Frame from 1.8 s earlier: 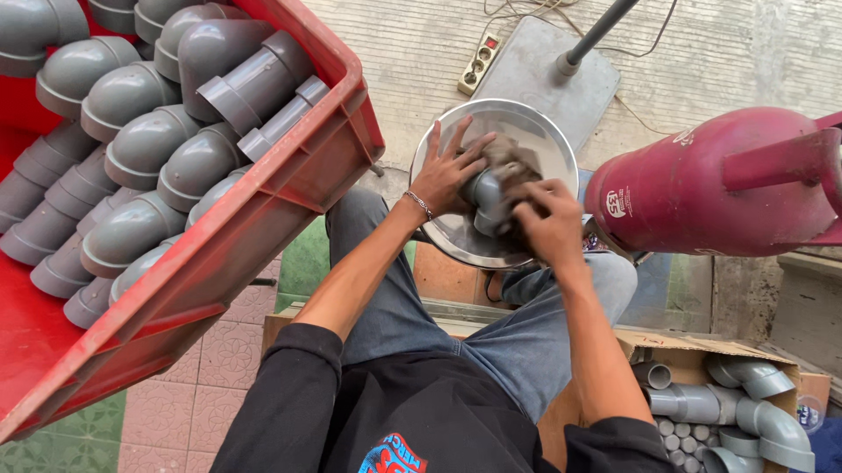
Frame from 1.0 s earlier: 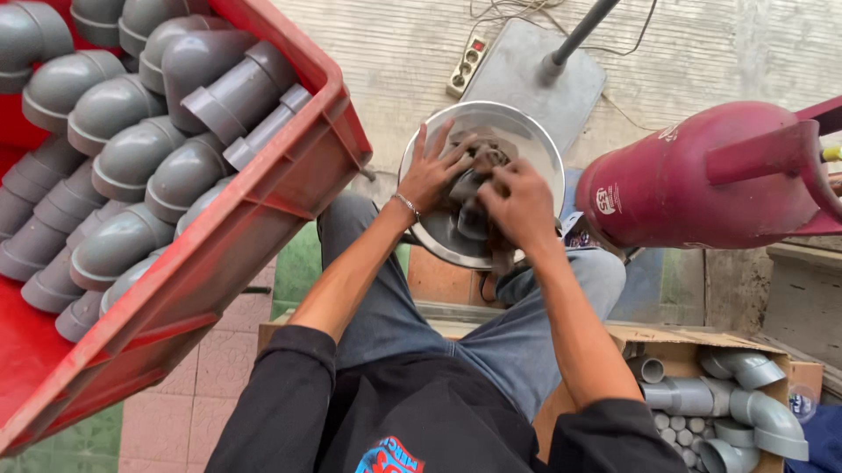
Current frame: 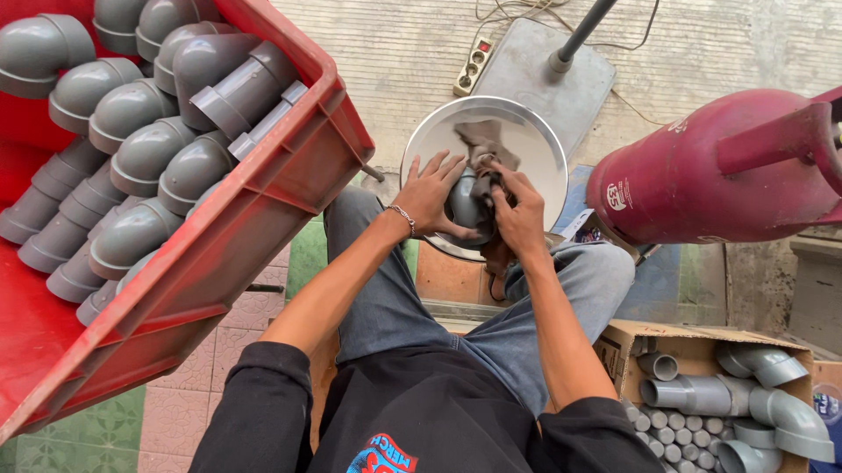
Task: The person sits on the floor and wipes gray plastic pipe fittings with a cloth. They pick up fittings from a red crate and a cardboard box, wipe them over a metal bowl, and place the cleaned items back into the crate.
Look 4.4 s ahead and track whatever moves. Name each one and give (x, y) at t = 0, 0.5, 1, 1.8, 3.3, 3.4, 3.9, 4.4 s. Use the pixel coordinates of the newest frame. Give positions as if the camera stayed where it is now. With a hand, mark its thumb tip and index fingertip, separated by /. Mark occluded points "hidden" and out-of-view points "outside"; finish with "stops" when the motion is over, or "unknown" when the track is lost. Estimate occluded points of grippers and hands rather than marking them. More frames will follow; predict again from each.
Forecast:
brown wiping cloth: (492, 187) (498, 197) (498, 200) (496, 200) (513, 194) stops
left hand: (475, 242)/(466, 164) (459, 231)/(474, 161) (467, 236)/(479, 161) (470, 235)/(478, 163) (470, 233)/(480, 160) (467, 233)/(480, 161) (476, 232)/(481, 157) (470, 223)/(479, 156)
right hand: (496, 182)/(492, 158) (488, 207)/(495, 189) (507, 205)/(508, 193) (504, 179)/(498, 175) (510, 205)/(503, 192) (499, 221)/(496, 205) (513, 216)/(504, 206) (499, 223)/(494, 213)

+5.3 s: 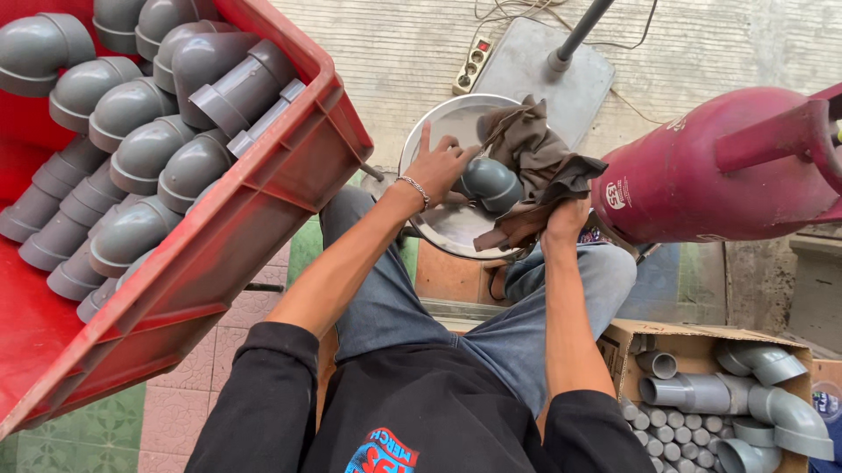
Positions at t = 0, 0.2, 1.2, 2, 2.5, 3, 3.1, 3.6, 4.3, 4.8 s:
gray plastic elbow pipe fitting: (489, 184) (485, 173) (470, 179) (473, 182) (472, 191) (474, 191) (474, 191) hidden hidden hidden
brown wiping cloth: (539, 168) (537, 161) (496, 156) (507, 149) (502, 158) (484, 143) (487, 148) (484, 149) (489, 159) (483, 157)
left hand: (461, 202)/(476, 152) (474, 196)/(465, 154) (456, 166)/(469, 156) (453, 161)/(478, 144) (451, 167)/(471, 154) (453, 176)/(456, 165) (449, 175)/(458, 162) (453, 178)/(465, 167) (455, 173)/(461, 163) (455, 184)/(460, 158)
right hand: (580, 180)/(563, 165) (576, 177)/(566, 164) (493, 181)/(491, 163) (489, 188)/(489, 159) (490, 198)/(486, 180) (485, 168)/(485, 153) (493, 198)/(494, 181) (490, 191)/(484, 169) (514, 177)/(518, 173) (509, 186)/(517, 170)

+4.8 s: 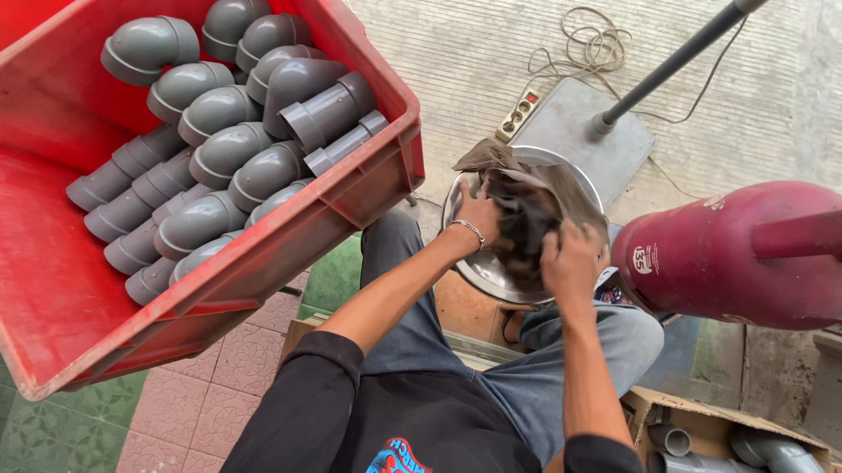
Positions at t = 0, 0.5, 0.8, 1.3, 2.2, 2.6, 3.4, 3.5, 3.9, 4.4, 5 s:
brown wiping cloth: (530, 205) (547, 209) (530, 199) (531, 208) (632, 238) (617, 257) (563, 257) (556, 248) (548, 261) (536, 246) (538, 272)
left hand: (500, 226)/(508, 202) (504, 217)/(508, 212) (501, 219)/(509, 200) (493, 216)/(502, 199) (545, 263)/(524, 193) (533, 272)/(535, 196) (493, 250)/(503, 205) (494, 252)/(504, 206) (495, 252)/(506, 209) (500, 219)/(503, 210) (501, 241)/(504, 211)
right hand: (553, 237)/(561, 223) (569, 231)/(563, 238) (523, 236)/(530, 227) (528, 245)/(529, 232) (654, 250)/(680, 246) (637, 239)/(659, 233) (597, 217)/(601, 202) (580, 204)/(593, 197) (562, 221)/(568, 207) (536, 212)/(534, 207) (541, 237)/(542, 222)

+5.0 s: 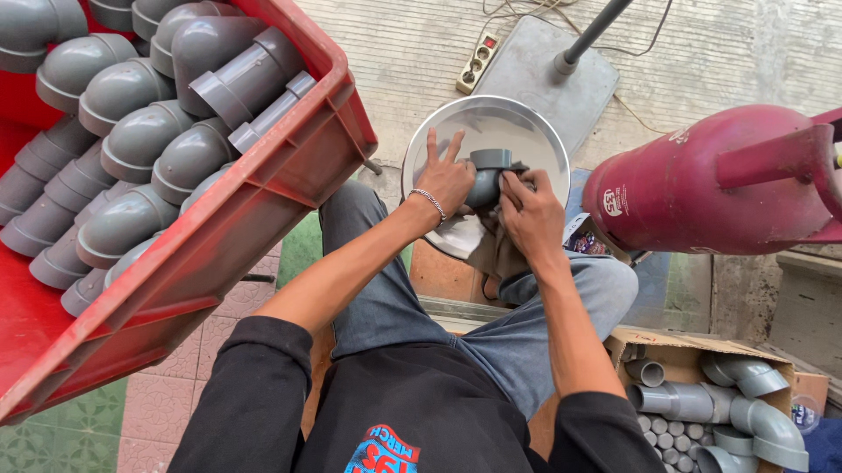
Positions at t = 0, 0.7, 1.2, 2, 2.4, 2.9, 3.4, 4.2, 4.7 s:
gray plastic elbow pipe fitting: (483, 179) (485, 181) (479, 171) (485, 177) (476, 167) (469, 155) (471, 158) (483, 157) (485, 156)
brown wiping cloth: (504, 229) (507, 228) (506, 203) (508, 223) (497, 218) (464, 214) (489, 195) (471, 212) (463, 214)
left hand: (465, 200)/(465, 168) (463, 179)/(469, 167) (463, 173)/(467, 166) (471, 203)/(466, 168) (470, 209)/(462, 161) (452, 195)/(452, 150) (458, 195)/(457, 157) (462, 193)/(458, 164) (459, 183)/(461, 162)
right hand: (503, 192)/(503, 175) (501, 202)/(497, 173) (489, 181)/(486, 180) (509, 187)/(506, 169) (499, 178)/(494, 162) (457, 200)/(454, 183) (487, 150)/(486, 142) (474, 184)/(466, 167) (459, 197)/(456, 182)

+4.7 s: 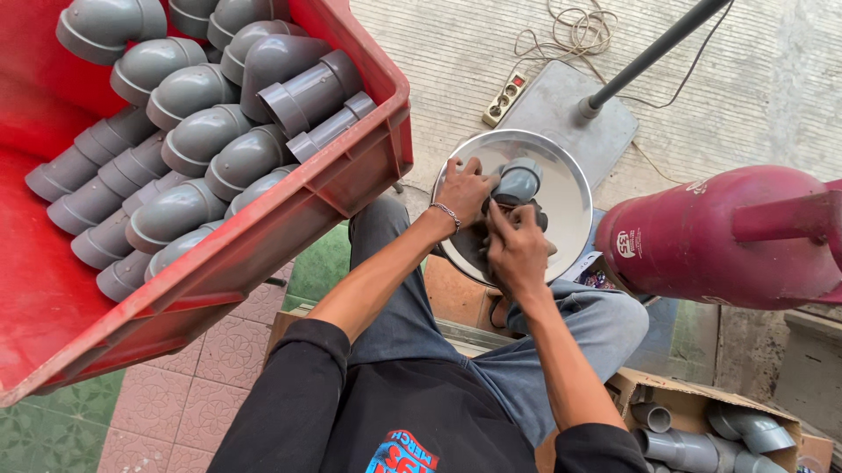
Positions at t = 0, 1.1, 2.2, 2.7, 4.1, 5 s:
gray plastic elbow pipe fitting: (514, 185) (502, 190) (483, 172) (488, 175) (490, 183) (510, 197)
brown wiping cloth: (492, 236) (508, 241) (502, 240) (501, 238) (527, 199) (541, 220)
left hand: (486, 207)/(491, 188) (495, 226)/(485, 191) (479, 217)/(492, 154) (485, 215)/(496, 153) (510, 200)/(485, 166) (511, 217)/(506, 175)
right hand: (490, 221)/(489, 205) (536, 192)/(538, 173) (493, 204)/(498, 190) (503, 199)/(500, 190) (518, 145)/(523, 139) (531, 164)/(529, 160)

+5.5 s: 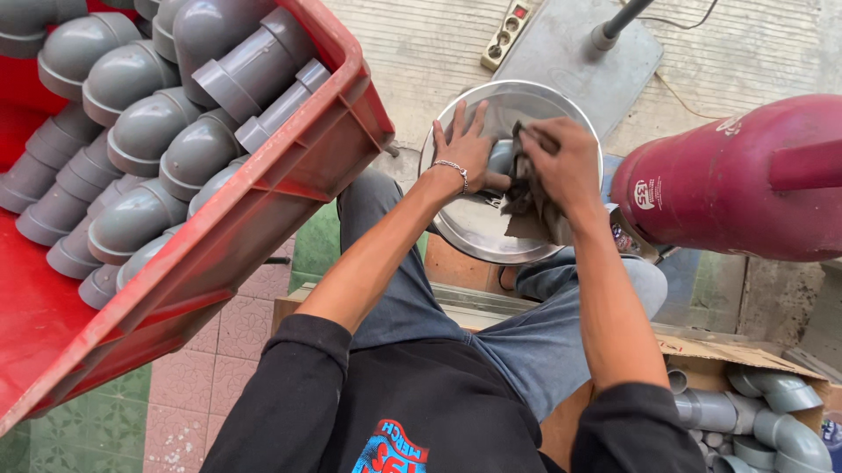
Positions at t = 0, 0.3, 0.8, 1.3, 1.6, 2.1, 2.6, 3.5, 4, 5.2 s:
gray plastic elbow pipe fitting: (500, 162) (504, 165) (506, 165) (507, 167) (501, 163) (500, 163) (503, 169) (513, 168) (513, 176) (504, 175)
brown wiping cloth: (531, 191) (538, 199) (539, 199) (538, 195) (535, 202) (537, 200) (541, 207) (539, 215) (538, 218) (543, 182)
left hand: (508, 185)/(497, 141) (506, 190)/(494, 147) (508, 194)/(485, 156) (508, 197)/(486, 154) (511, 192)/(494, 132) (512, 193)/(495, 134) (507, 195)/(497, 151) (499, 194)/(508, 146) stops
right hand: (519, 134)/(526, 126) (528, 150)/(535, 138) (536, 133)/(539, 128) (533, 121)/(529, 125) (520, 153)/(524, 147) (519, 154)/(518, 149) (522, 164)/(521, 158) (554, 153)/(575, 138) (547, 151)/(547, 140) (507, 203)/(513, 187)

